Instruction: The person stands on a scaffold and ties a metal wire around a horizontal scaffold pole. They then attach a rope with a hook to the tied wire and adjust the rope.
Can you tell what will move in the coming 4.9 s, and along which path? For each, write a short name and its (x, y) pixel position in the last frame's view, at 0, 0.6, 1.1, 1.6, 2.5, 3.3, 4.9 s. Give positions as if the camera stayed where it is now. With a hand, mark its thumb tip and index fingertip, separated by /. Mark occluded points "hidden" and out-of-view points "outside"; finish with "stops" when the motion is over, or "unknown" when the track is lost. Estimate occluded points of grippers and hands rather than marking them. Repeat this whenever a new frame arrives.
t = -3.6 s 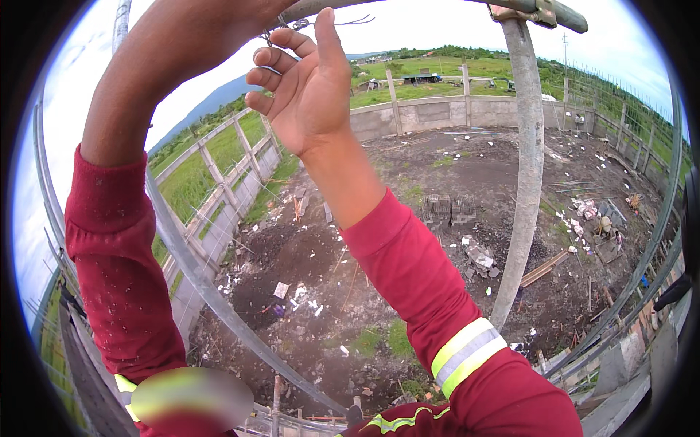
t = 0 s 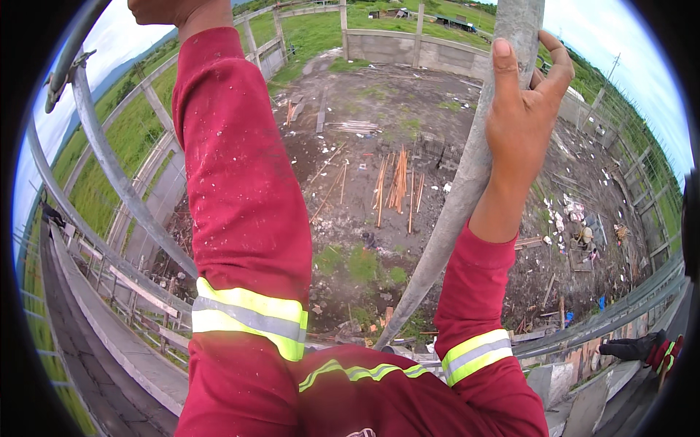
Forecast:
right hand: (501, 41)/(540, 44) (513, 46)/(548, 47) (511, 42)/(547, 44) (506, 42)/(545, 47) (518, 52)/(556, 57) (515, 50)/(554, 53) (449, 213)/(496, 212)

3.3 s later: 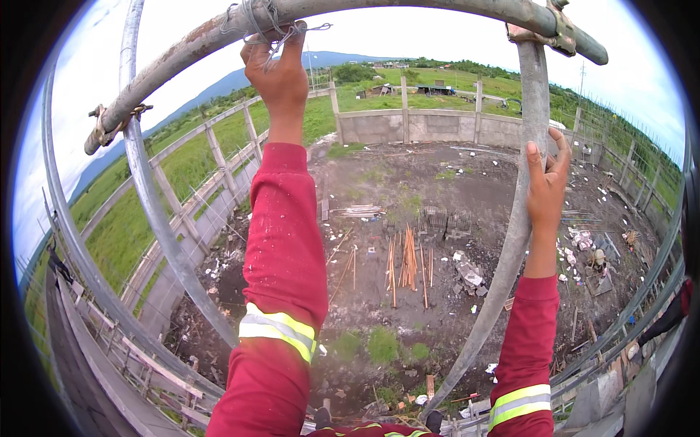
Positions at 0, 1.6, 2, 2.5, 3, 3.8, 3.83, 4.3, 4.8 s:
metal tie wire: (266, 22) hidden hidden hidden hidden hidden hidden hidden (254, 34)
metal pulley with rusty hook: hidden hidden hidden outside outside outside outside outside (491, 387)
yellow twisted rope: hidden outside outside outside outside outside outside outside (444, 415)
left hand: (305, 32)/(298, 25) (466, 198)/(465, 188) (494, 352)/(498, 346) (506, 394)/(509, 391) (525, 395)/(528, 392) (521, 369)/(522, 366) (520, 367)/(521, 363) (480, 249)/(480, 243) (252, 40)/(256, 38)
right hand: (533, 143)/(552, 132) (506, 264)/(534, 254) outside outside outside outside outside outside (478, 394)/(480, 380)

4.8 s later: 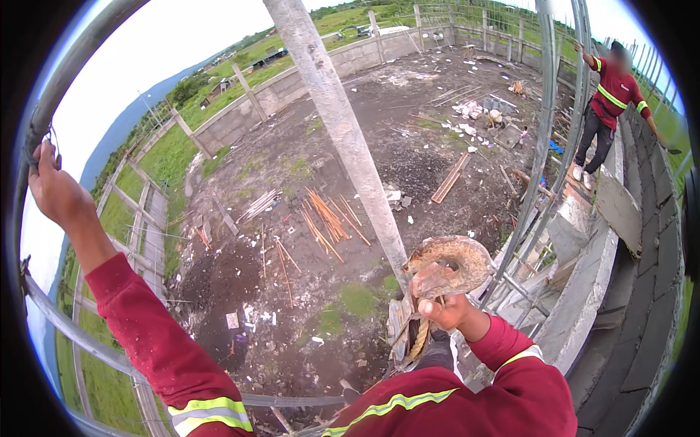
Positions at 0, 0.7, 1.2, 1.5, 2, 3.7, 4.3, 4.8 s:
metal pulley with rusty hook: (429, 293) (100, 201) (77, 212) (77, 228) (120, 202) (130, 233) (151, 251) (151, 251)
yellow twisted rope: (419, 339) (207, 319) (177, 334) (177, 334) (233, 284) (204, 303) (193, 290) (333, 277)
right hand: (417, 308)/(414, 292) (75, 175)/(81, 186) (63, 172)/(66, 188) (56, 196)/(57, 212) (77, 209)/(93, 197) (117, 217)/(104, 201) (175, 282)/(174, 206) (338, 334)/(352, 336)

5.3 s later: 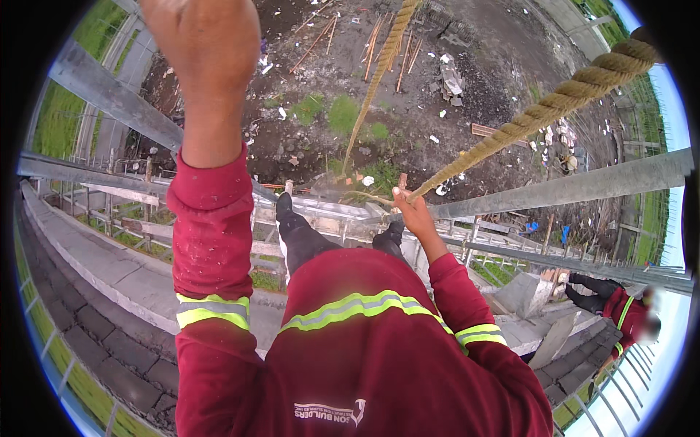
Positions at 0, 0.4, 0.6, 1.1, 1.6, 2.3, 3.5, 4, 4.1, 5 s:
yellow twisted rope: (465, 162) (481, 189) (489, 151) (526, 114) outside (398, 173) (432, 127) (422, 118) (416, 112) (382, 94)
left hand: outside (361, 85)/(359, 90) (331, 113)/(326, 125) unknown
right hand: (396, 191)/(395, 202) (406, 198)/(408, 218) (442, 152)/(448, 180) (404, 160)/(415, 164) unknown

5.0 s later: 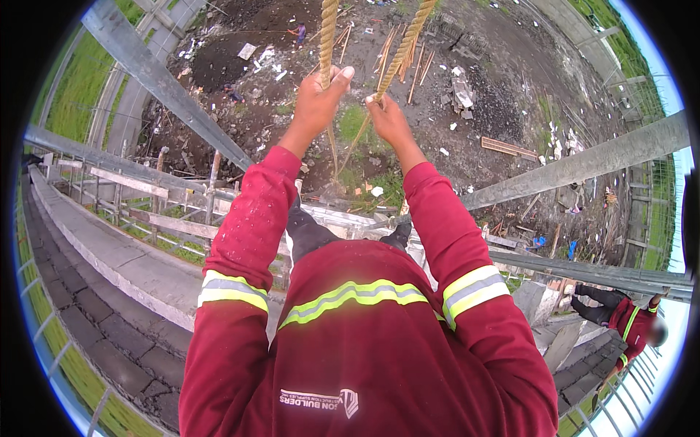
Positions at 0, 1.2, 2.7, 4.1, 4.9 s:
yellow twisted rope: (388, 76) (305, 91) (394, 148) stops
left hand: (349, 72)/(345, 91) (333, 102)/(322, 110) (129, 66)/(133, 66) (348, 89)/(350, 83) (613, 105)/(605, 64)
right hand: (369, 101)/(373, 102) (607, 179)/(627, 195) (583, 158)/(587, 143) (570, 148)/(576, 152) (529, 192)/(552, 176)

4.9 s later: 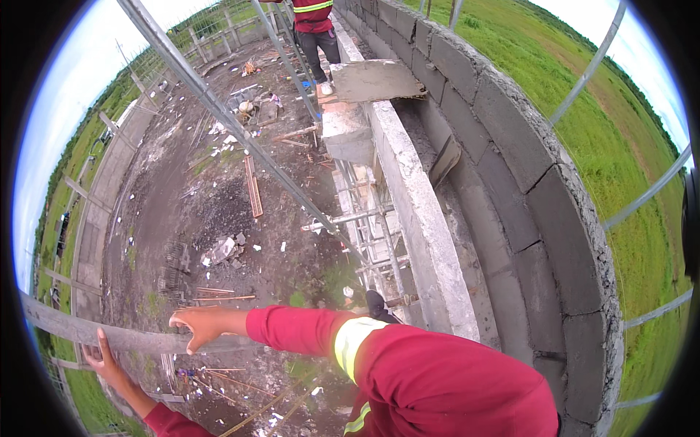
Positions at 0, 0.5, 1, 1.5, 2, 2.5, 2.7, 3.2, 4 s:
left hand: (100, 336)/(89, 339) (88, 345)/(90, 349) (97, 377)/(94, 375) (98, 364)/(94, 363) (96, 357)/(97, 357) (97, 355)/(96, 357) (97, 349)/(99, 354) (101, 375)/(102, 372) (106, 393)/(109, 386)
right hand: (195, 353)/(176, 324) (407, 188)/(427, 169) (399, 173)/(424, 162) (401, 175)/(425, 163) (398, 168)/(423, 159) stops

